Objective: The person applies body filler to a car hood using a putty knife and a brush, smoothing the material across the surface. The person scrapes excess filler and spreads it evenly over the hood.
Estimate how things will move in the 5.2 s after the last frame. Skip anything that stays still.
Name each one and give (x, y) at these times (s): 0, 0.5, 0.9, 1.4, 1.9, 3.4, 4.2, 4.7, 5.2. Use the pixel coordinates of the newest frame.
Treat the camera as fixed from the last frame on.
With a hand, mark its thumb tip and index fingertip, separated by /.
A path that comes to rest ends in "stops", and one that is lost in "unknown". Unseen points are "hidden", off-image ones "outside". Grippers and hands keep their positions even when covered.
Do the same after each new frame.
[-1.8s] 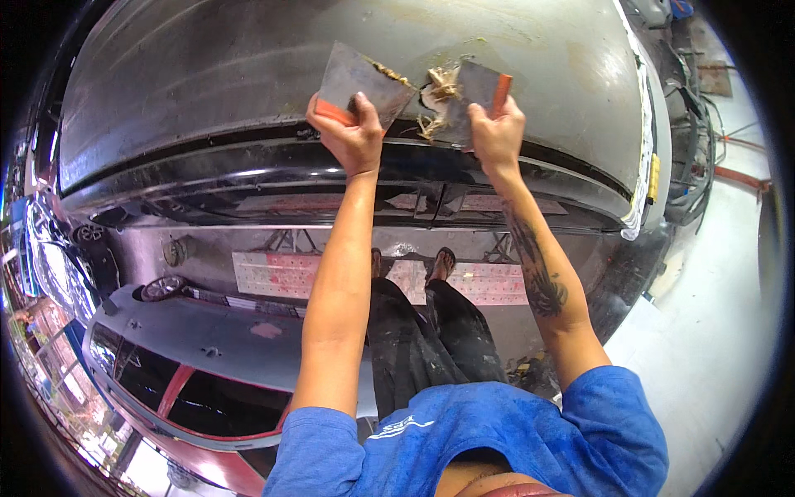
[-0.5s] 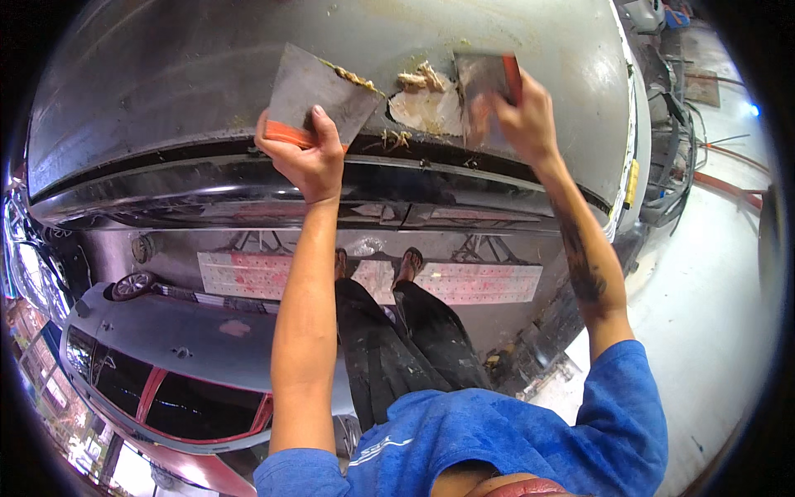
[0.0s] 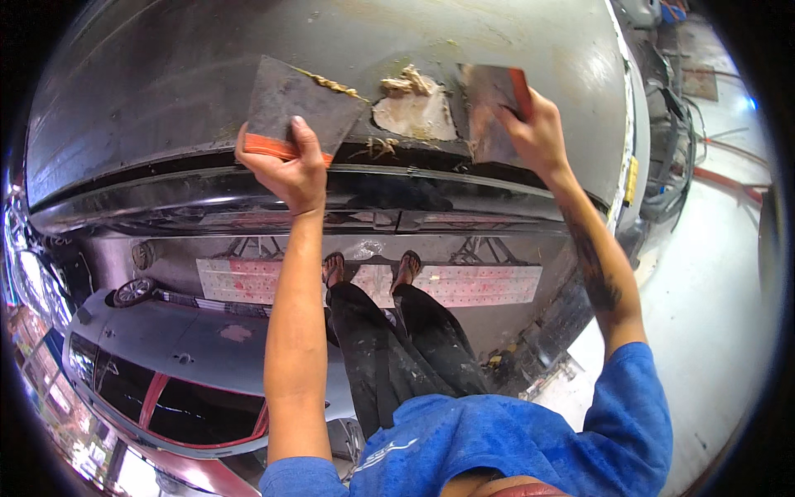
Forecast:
wide metal scraper with orange handle: (302, 109) (297, 107) (302, 106) (292, 101) (338, 101) (409, 58) (326, 104) (351, 95) (363, 73)
smaller metal scraper with orange handle: (497, 109) (469, 94) (476, 92) (444, 50) (528, 143) (449, 74) (469, 103) (473, 105) (477, 84)
clump of beige filler scrapings: (407, 82) (407, 82) (407, 82) (407, 82) (407, 82) (422, 99) (415, 97) stops
left hand: (301, 115)/(251, 119) (301, 112)/(254, 114) (303, 110)/(261, 114) (283, 100)/(263, 100) (321, 80)/(311, 44) (381, 51)/(375, 12) (310, 88)/(305, 66) (350, 70)/(345, 38) (354, 62)/(342, 42)
right hand: (487, 83)/(483, 69) (476, 88)/(476, 76) (473, 76)/(478, 67) (464, 38)/(463, 33) (534, 141)/(534, 154) (457, 78)/(462, 65) (473, 101)/(474, 98) (466, 94)/(470, 78) (480, 85)/(488, 72)

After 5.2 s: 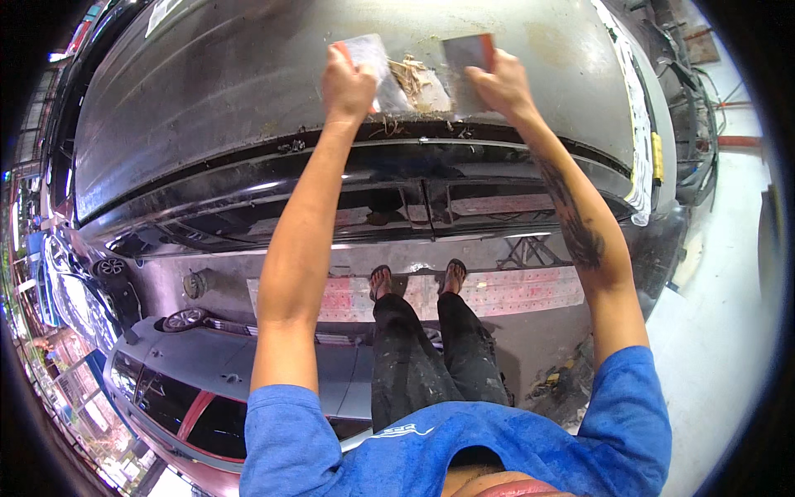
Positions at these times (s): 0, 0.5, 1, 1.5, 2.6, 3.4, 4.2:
wide metal scraper with orange handle: (373, 73) (312, 99) (315, 103) (314, 104) (318, 105) (310, 100) (379, 115)
smaller metal scraper with orange handle: (468, 70) (473, 85) (475, 102) (444, 70) (473, 92) (370, 44) (410, 52)
clump of beige filler scrapings: (406, 75) (406, 75) (406, 75) (407, 75) (397, 77) (397, 77) (399, 90)
left hand: (363, 64)/(352, 53) (301, 102)/(287, 108) (307, 105)/(290, 114) (306, 103)/(293, 115) (306, 105)/(294, 115) (306, 103)/(290, 111) (359, 114)/(344, 111)
right hand: (470, 68)/(475, 59) (482, 89)/(488, 84) (477, 94)/(483, 90) (446, 75)/(457, 72) (466, 77)/(470, 75) (398, 46)/(395, 42) (430, 56)/(420, 45)

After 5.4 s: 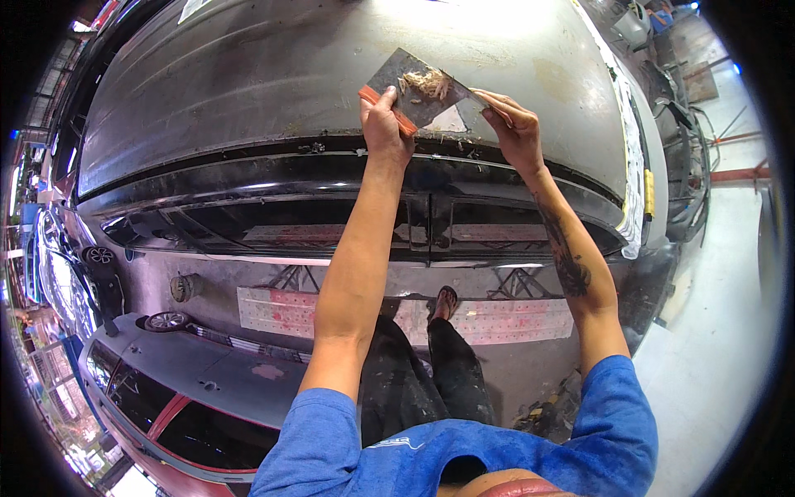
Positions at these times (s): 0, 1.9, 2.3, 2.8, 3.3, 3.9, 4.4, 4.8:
wide metal scraper with orange handle: (412, 91) (416, 74) outside outside outside outside (355, 52) (492, 127)
smaller metal scraper with orange handle: (487, 103) (454, 116) (498, 130) (496, 140) (493, 152) (492, 145) (533, 129) (576, 208)
clump of beige filler scrapings: (425, 83) (422, 64) outside outside hidden hidden hidden hidden
left hand: (392, 87)/(384, 78) (387, 69)/(399, 61) outside outside outside outside (353, 72)/(343, 57) (475, 169)/(478, 143)
right hand: (483, 111)/(476, 93) (468, 97)/(462, 111) (511, 133)/(528, 131) (504, 144)/(526, 143) (502, 152)/(521, 149) (503, 147)/(521, 143) (548, 141)/(545, 143) (598, 221)/(588, 204)

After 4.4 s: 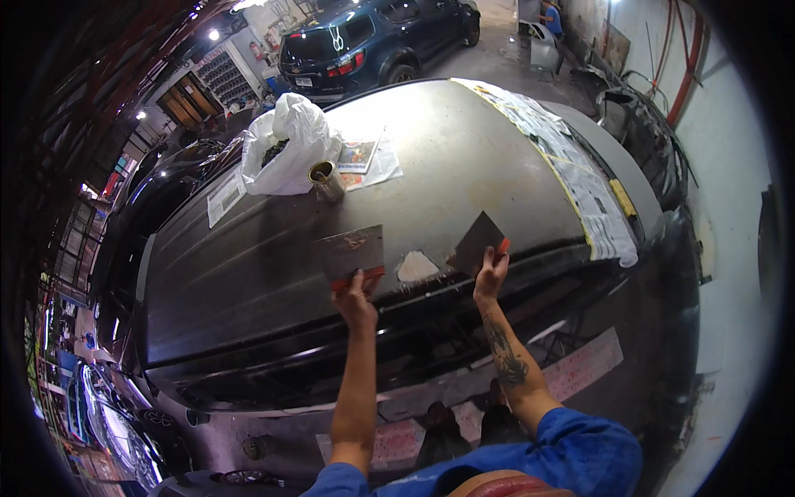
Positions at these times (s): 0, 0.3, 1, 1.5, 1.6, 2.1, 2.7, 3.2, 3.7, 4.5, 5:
wide metal scraper with orange handle: (354, 256) (430, 279) (454, 307) (455, 324) (457, 335) (449, 352) (431, 377) (444, 398) (456, 375) (249, 168) (280, 165)
smaller metal scraper with orange handle: (478, 245) (503, 288) (515, 308) (504, 316) (502, 321) (546, 353) (498, 384) (539, 348) (504, 387) (458, 260) (458, 273)
left hand: (358, 269)/(349, 260) (430, 302)/(428, 289) (458, 327)/(460, 318) (465, 344)/(469, 337) (467, 350)/(469, 344) (420, 360)/(430, 338) (420, 391)/(423, 365) (419, 412)/(431, 382) (427, 382)/(438, 351) (251, 171)/(243, 169) (279, 172)/(279, 167)
right hand: (490, 248)/(491, 248) (517, 288)/(512, 280) (522, 307)/(521, 293) (514, 316)/(511, 295) (513, 319)/(508, 299) (549, 367)/(540, 347) (506, 396)/(497, 387) (546, 345)/(531, 323) (491, 364)/(462, 354) (465, 258)/(479, 252) (463, 269)/(478, 264)

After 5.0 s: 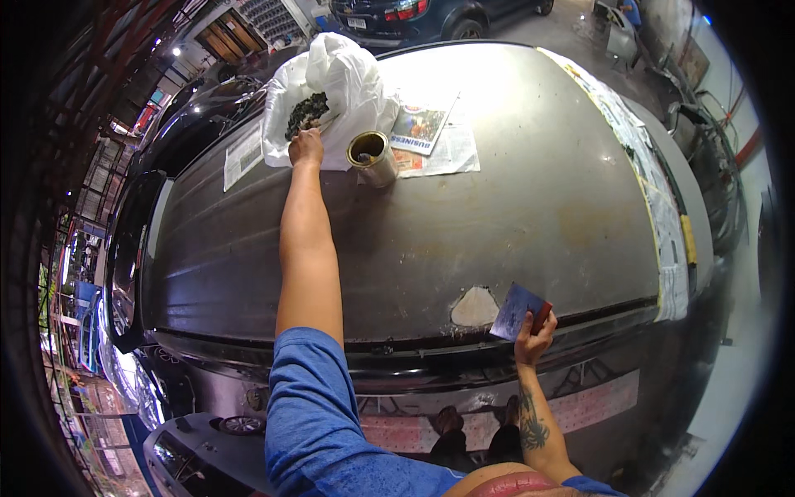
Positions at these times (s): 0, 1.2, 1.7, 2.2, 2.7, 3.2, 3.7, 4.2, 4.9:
wide metal scraper with orange handle: (313, 125) (336, 280) (388, 302) (511, 298) (511, 307) (506, 308) (510, 309) (513, 309) (502, 302)
smaller metal scraper with orange handle: (520, 313) (514, 307) (627, 321) (645, 307) (639, 303) (653, 306) (647, 302) (649, 302) (640, 281)
left hand: (311, 134)/(312, 127) (314, 289)/(324, 285) (375, 315)/(384, 314) (496, 304)/(491, 295) (497, 309)/(494, 303) (493, 310)/(489, 302) (495, 309)/(494, 307) (500, 309)/(499, 307) (491, 303)/(484, 293)
right hand: (528, 312)/(545, 306) (526, 305)/(540, 300) (636, 325)/(627, 322) (652, 307)/(655, 306) (646, 305)/(650, 305) (658, 305)/(660, 301) (653, 300)/(657, 295) (658, 304)/(661, 303) (638, 280)/(641, 271)

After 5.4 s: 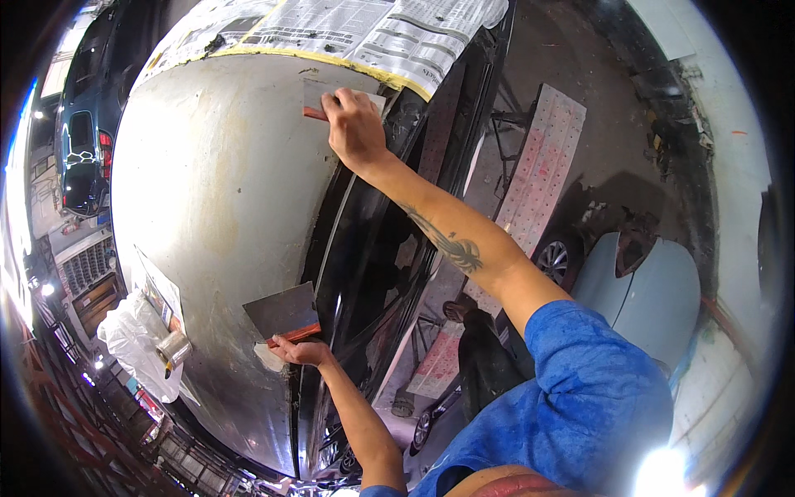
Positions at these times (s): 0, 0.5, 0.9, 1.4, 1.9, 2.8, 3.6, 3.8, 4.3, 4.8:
wide metal scraper with orange handle: (283, 314) (283, 315) (284, 315) (291, 313) (299, 293) (278, 344) (307, 425) (331, 432) (366, 428) (383, 423)
smaller metal scraper with orange handle: (340, 103) (332, 94) (331, 95) (314, 94) (305, 90) (257, 202) (259, 349) (269, 328) (262, 378) (265, 384)
left hand: (272, 340)/(267, 331) (271, 339)/(264, 333) (272, 341)/(267, 333) (278, 337)/(278, 328) (292, 318)/(293, 315) (284, 367)/(282, 359) (317, 440)/(316, 433) (339, 446)/(338, 440) (373, 442)/(372, 437) (390, 434)/(389, 431)
right hand: (333, 107)/(326, 94) (332, 99)/(325, 90) (324, 115)/(324, 112) (302, 94)/(313, 92) (309, 84)/(308, 84) (246, 203)/(256, 191) (259, 349)/(265, 341) (264, 329)/(273, 325) (261, 379)/(262, 371) (265, 387)/(261, 379)

